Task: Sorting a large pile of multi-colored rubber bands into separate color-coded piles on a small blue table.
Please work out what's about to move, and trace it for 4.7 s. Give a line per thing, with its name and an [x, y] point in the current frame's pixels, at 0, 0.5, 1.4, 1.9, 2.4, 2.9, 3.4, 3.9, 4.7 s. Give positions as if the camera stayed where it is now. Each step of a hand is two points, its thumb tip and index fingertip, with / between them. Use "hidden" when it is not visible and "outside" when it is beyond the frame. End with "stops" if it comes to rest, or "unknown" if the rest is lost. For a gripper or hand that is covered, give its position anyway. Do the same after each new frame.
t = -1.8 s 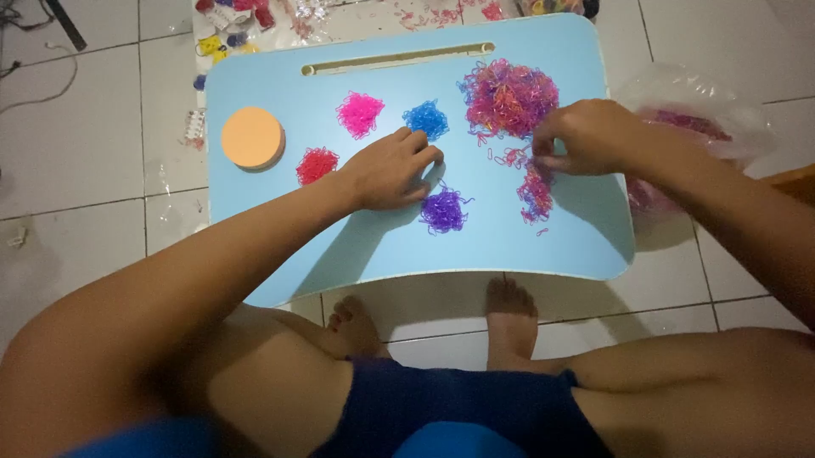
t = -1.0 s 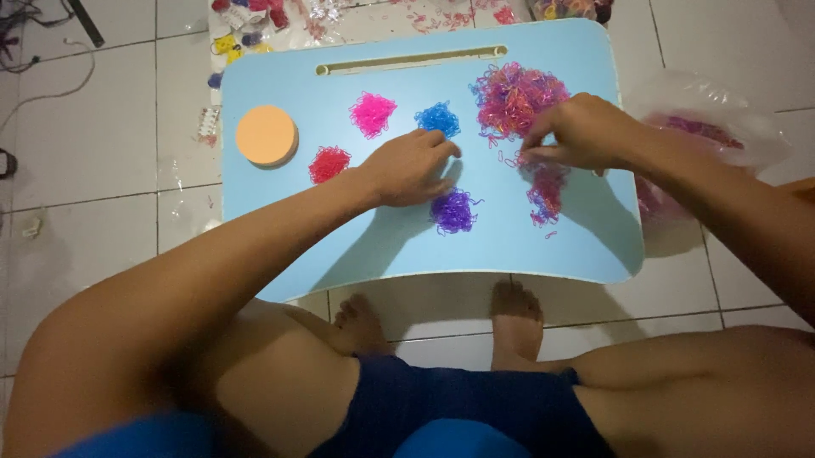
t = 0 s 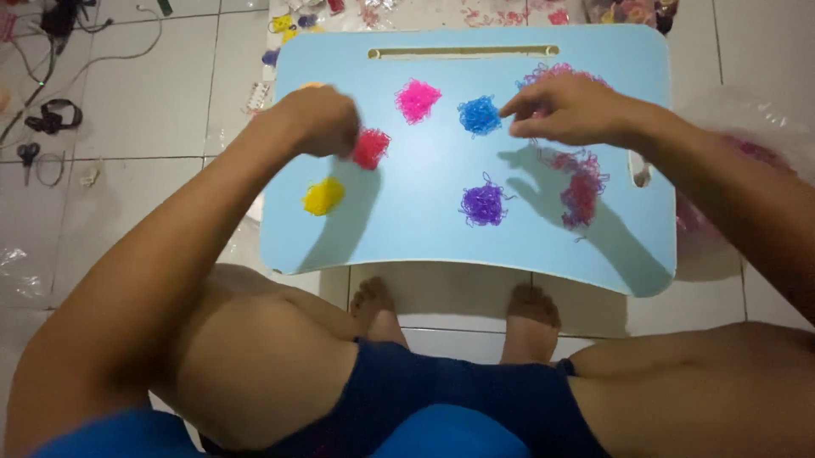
small yellow rubber band: [392, 173] [305, 197] hidden hidden hidden hidden hidden hidden hidden
small red rubber band: hidden hidden [504, 150] [426, 144] [354, 148] hidden hidden hidden hidden
left hand: [342, 150]/[343, 145] [301, 198]/[310, 186] [438, 179]/[440, 161] [419, 150]/[420, 147] [345, 148]/[346, 145] [371, 152]/[374, 141] [455, 240]/[498, 203] [458, 236]/[499, 199] [451, 244]/[492, 197]
right hand: [516, 134]/[503, 118] [548, 157]/[539, 150] [513, 151]/[507, 141] [490, 143]/[485, 128] [546, 160]/[544, 157] [545, 144]/[539, 142] [564, 135]/[556, 125] [611, 119]/[589, 104] [621, 116]/[617, 102]

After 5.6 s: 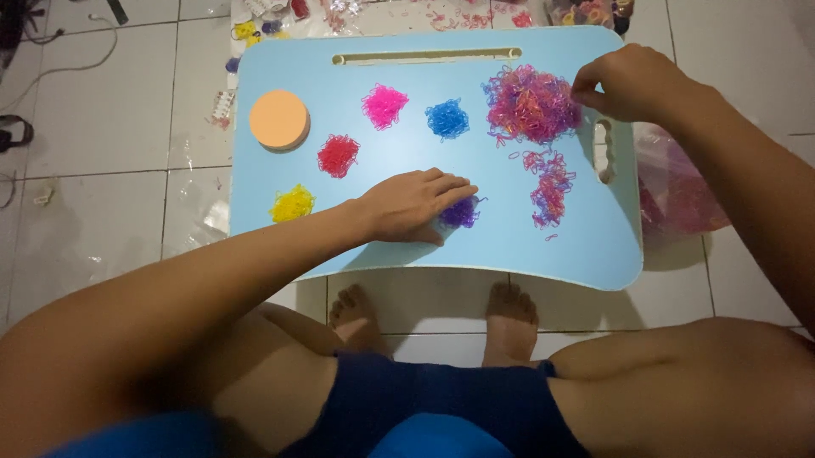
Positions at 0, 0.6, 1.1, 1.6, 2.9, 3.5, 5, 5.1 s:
small pink rubber band: hidden hidden hidden hidden [537, 90] [493, 83] hidden hidden
left hand: [436, 238]/[474, 190] [437, 239]/[474, 188] [436, 238]/[474, 189] [437, 237]/[475, 189] [469, 153]/[471, 119] [470, 76]/[473, 70] [391, 93]/[393, 87] [391, 96]/[388, 93]
right hand: [585, 98]/[583, 90] [574, 100]/[562, 92] [572, 109]/[566, 93] [568, 112]/[566, 102] [542, 94]/[543, 88] [503, 85]/[493, 81] [575, 158]/[567, 155] [573, 167]/[568, 152]

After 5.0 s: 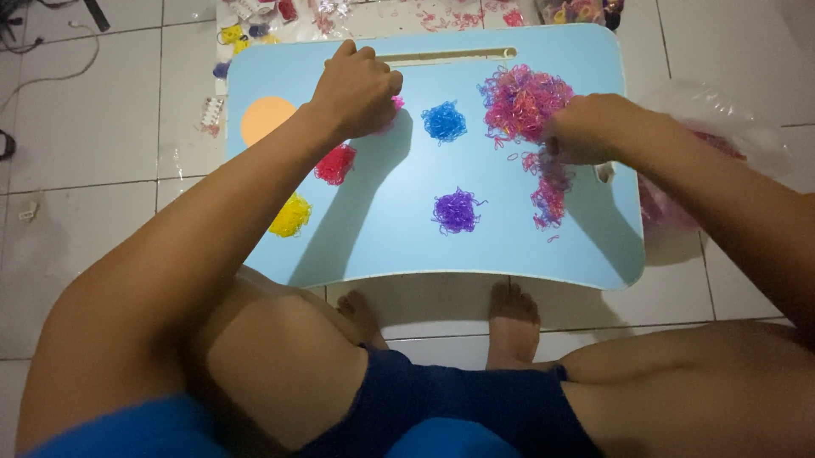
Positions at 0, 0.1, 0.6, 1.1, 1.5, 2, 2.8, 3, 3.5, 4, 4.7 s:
small blue rubber band: hidden hidden hidden hidden hidden hidden [471, 102] [449, 108] [451, 114] hidden hidden
left hand: [383, 94]/[384, 87] [382, 97]/[380, 94] [383, 96]/[377, 92] [381, 91]/[374, 94] [383, 91]/[377, 91] [403, 104]/[409, 94] [465, 110]/[462, 108] [439, 111]/[444, 107] [436, 121]/[445, 116] [439, 120]/[446, 111] [445, 176]/[445, 165]
right hand: [567, 155]/[560, 153] [566, 164]/[561, 149] [532, 134]/[520, 128] [508, 130]/[501, 123] [510, 128]/[506, 124] [517, 131]/[522, 126] [474, 107]/[473, 83] [494, 96]/[488, 79] [521, 107]/[513, 96] [505, 135]/[506, 130] [556, 207]/[547, 197]

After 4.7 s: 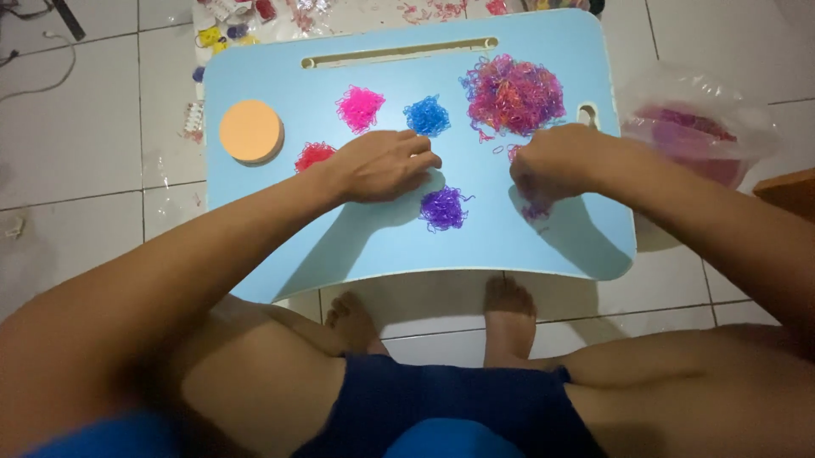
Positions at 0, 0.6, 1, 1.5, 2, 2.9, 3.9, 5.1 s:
left hand: [428, 174]/[429, 162] [457, 240]/[478, 209] [456, 225]/[466, 207] [457, 226]/[467, 208] [459, 227]/[469, 209] [459, 225]/[469, 208] [457, 225]/[468, 209] [472, 169]/[471, 172]
right hand: [543, 198]/[533, 188] [578, 162]/[569, 151] [553, 161]/[550, 153] [561, 176]/[556, 170] [562, 179]/[560, 170] [547, 167]/[539, 154] [533, 153]/[527, 149] [511, 164]/[502, 160]

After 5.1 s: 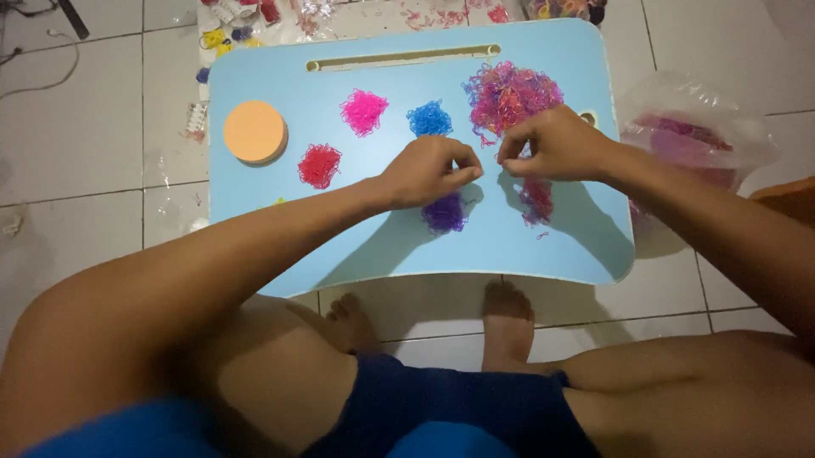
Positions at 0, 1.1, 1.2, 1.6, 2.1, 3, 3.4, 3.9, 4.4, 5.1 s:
left hand: [475, 170]/[474, 174] [409, 109]/[417, 84] [419, 103]/[423, 63] [448, 182]/[438, 136] [469, 221]/[467, 172] [466, 212]/[465, 184] [468, 211]/[465, 183] [467, 211]/[466, 181] [468, 211]/[465, 184] [473, 170]/[472, 160]
right hand: [514, 167]/[504, 162] [582, 76]/[559, 71] [592, 84]/[576, 71] [589, 120]/[561, 107] [581, 117]/[576, 111] [552, 170]/[543, 160] [546, 174]/[540, 165] [547, 167]/[542, 161] [544, 160]/[534, 155] [490, 173]/[480, 147]

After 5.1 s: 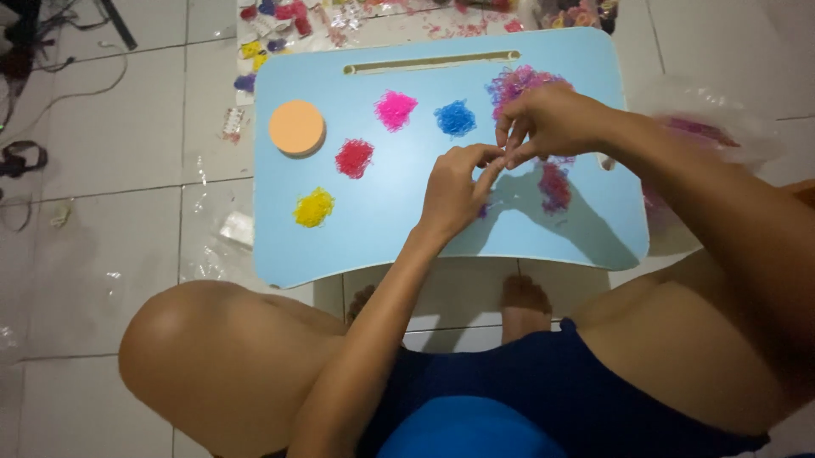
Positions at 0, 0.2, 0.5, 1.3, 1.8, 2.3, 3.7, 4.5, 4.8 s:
small yellow rubber band: [506, 155] [487, 141] [459, 127] [319, 194] hidden hidden hidden hidden hidden
small red rubber band: hidden hidden hidden hidden [435, 120] [393, 135] hidden hidden hidden
left hand: [503, 166]/[501, 157] [484, 146]/[484, 137] [447, 141]/[453, 122] [315, 190]/[310, 181] [436, 126]/[422, 137] [386, 138]/[380, 141] [381, 166]/[370, 162] stops
right hand: [516, 170]/[507, 147] [497, 156]/[492, 134] [468, 133]/[472, 114] [524, 145]/[523, 142] [449, 127]/[439, 104] [445, 127]/[431, 98] [519, 128]/[514, 122] [524, 120]/[518, 114] [516, 133]/[520, 124]

